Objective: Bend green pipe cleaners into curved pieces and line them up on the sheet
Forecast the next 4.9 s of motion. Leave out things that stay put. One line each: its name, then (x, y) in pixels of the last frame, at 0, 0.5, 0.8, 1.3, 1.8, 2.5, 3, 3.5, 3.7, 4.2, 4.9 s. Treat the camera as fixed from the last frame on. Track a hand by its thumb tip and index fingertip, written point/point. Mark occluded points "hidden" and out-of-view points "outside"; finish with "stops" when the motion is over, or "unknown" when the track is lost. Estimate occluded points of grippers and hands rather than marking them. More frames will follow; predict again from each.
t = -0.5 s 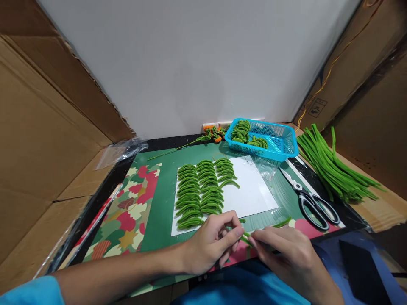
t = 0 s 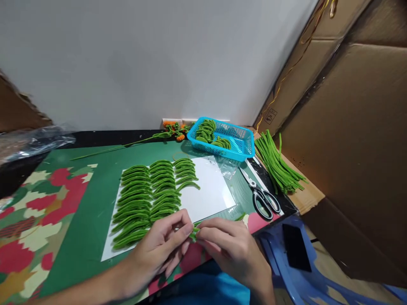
short green pipe cleaner: (195, 230) (194, 240) (196, 241) (197, 242) (196, 248) (194, 250) (193, 250) (193, 250) (194, 251) stops
left hand: (193, 225)/(185, 242) (196, 233)/(185, 247) (196, 234)/(187, 248) (199, 243)/(193, 259) (194, 238)/(186, 273) (196, 240)/(184, 268) (195, 240)/(180, 265) (195, 243)/(178, 268) (195, 244)/(176, 269) (197, 241)/(181, 270) (195, 243)/(179, 273)
right hand: (200, 240)/(190, 243) (201, 245)/(195, 251) (203, 245)/(197, 253) (209, 245)/(202, 249) (210, 248)/(202, 254) (207, 252)/(193, 261) (209, 248)/(192, 259) (211, 248)/(193, 261) (210, 250)/(193, 263) (207, 250)/(195, 261) (205, 252)/(197, 265)

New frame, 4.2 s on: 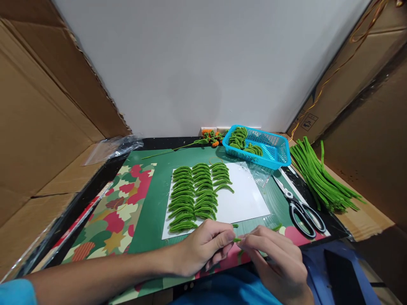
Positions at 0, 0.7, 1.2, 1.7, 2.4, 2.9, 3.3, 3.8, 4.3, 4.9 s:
short green pipe cleaner: (237, 240) (239, 242) (240, 231) (239, 232) (239, 233) (239, 240) (237, 232) (240, 231) (239, 234) (239, 229)
left hand: (240, 231)/(224, 255) (239, 234)/(222, 257) (240, 235)/(231, 242) (241, 234)/(237, 247) (239, 233)/(233, 235) (244, 246)/(238, 240) (242, 237)/(234, 236) (239, 232)/(232, 234) (242, 236)/(233, 240) (236, 230)/(232, 233)
right hand: (248, 243)/(240, 249) (246, 245)/(242, 253) (246, 238)/(242, 230) (245, 234)/(240, 233) (251, 237)/(246, 241) (249, 240)/(248, 244) (246, 237)/(243, 235) (249, 236)/(246, 243) (248, 237)/(243, 240) (244, 240)/(238, 239)

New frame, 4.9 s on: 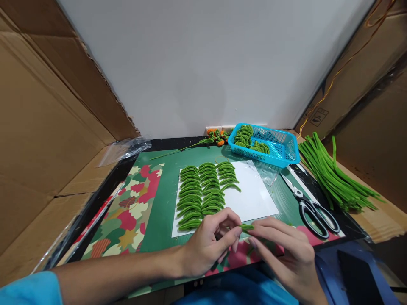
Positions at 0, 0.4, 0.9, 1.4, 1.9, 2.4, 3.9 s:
short green pipe cleaner: (247, 227) (248, 227) (246, 230) (249, 238) (245, 237) (244, 229) (237, 217)
left hand: (244, 228)/(240, 232) (245, 230)/(242, 233) (245, 228)/(241, 233) (252, 240)/(243, 243) (248, 241)/(242, 242) (248, 234)/(238, 233) (244, 218)/(237, 222)
right hand: (252, 238)/(246, 237) (255, 234)/(248, 236) (259, 235)/(249, 237) (255, 235)/(254, 241) (253, 241)/(251, 247) (254, 233)/(248, 238) (245, 225)/(238, 224)

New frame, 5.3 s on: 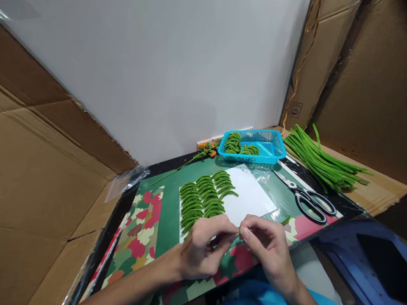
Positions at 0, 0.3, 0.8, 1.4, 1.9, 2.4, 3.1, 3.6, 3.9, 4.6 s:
short green pipe cleaner: (240, 231) (240, 226) (241, 225) (243, 226) (245, 227) (238, 230) (240, 228) (241, 227) (239, 220) (242, 219)
left hand: (235, 235)/(240, 238) (233, 227)/(242, 228) (247, 225)/(236, 229) (234, 243)/(247, 252) (248, 224)/(239, 234) (245, 232)/(238, 235) (244, 222)/(239, 236) (236, 231)/(236, 241) (239, 223)/(237, 227) (241, 224)/(239, 234)
right hand: (240, 229)/(241, 243) (241, 221)/(242, 232) (245, 226)/(240, 231) (240, 227)/(245, 247) (249, 234)/(242, 236) (249, 230)/(245, 244) (249, 226)/(244, 239) (241, 217)/(245, 238) (246, 218)/(244, 231) (248, 221)/(245, 231)

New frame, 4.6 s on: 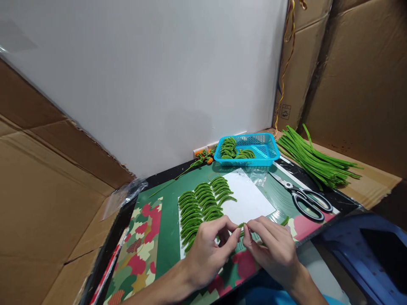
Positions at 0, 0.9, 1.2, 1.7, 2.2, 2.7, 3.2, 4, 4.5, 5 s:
short green pipe cleaner: (242, 225) (243, 230) (238, 219) (231, 205) (228, 204) (228, 200) (228, 203) (229, 199) stops
left hand: (241, 230)/(240, 241) (240, 233)/(239, 241) (239, 233)/(244, 234) outside outside outside outside outside (262, 287)/(264, 286) (259, 281)/(264, 276)
right hand: (247, 226)/(245, 237) (251, 229)/(243, 230) (251, 230)/(248, 231) (233, 203)/(236, 207) (233, 202)/(232, 205) (233, 200)/(230, 199) (234, 201)/(232, 204) (232, 198)/(226, 198) (258, 202)/(253, 203) (274, 227)/(266, 224)

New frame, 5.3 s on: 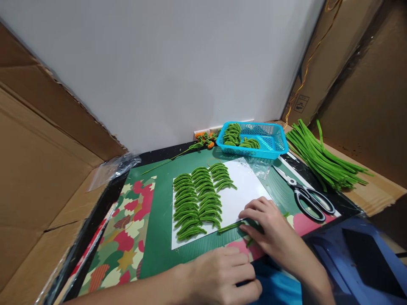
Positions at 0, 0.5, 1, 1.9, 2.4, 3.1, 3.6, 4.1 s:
short green pipe cleaner: (231, 226) (246, 223) (237, 259) (235, 255) (238, 266) (241, 244) (238, 240) (237, 237)
left hand: (256, 295)/(255, 289) (243, 294)/(261, 284) (232, 279)/(233, 262) (246, 291)/(239, 217) (246, 300)/(247, 232) (237, 249)/(240, 238) (235, 238)/(235, 241) (232, 229)/(235, 237)
right hand: (242, 223)/(239, 225) (253, 220)/(252, 230) (244, 252)/(237, 257) (245, 254)/(234, 255) (246, 250)/(240, 255) (248, 233)/(244, 246) (243, 247)/(240, 250) (246, 242)/(242, 244)

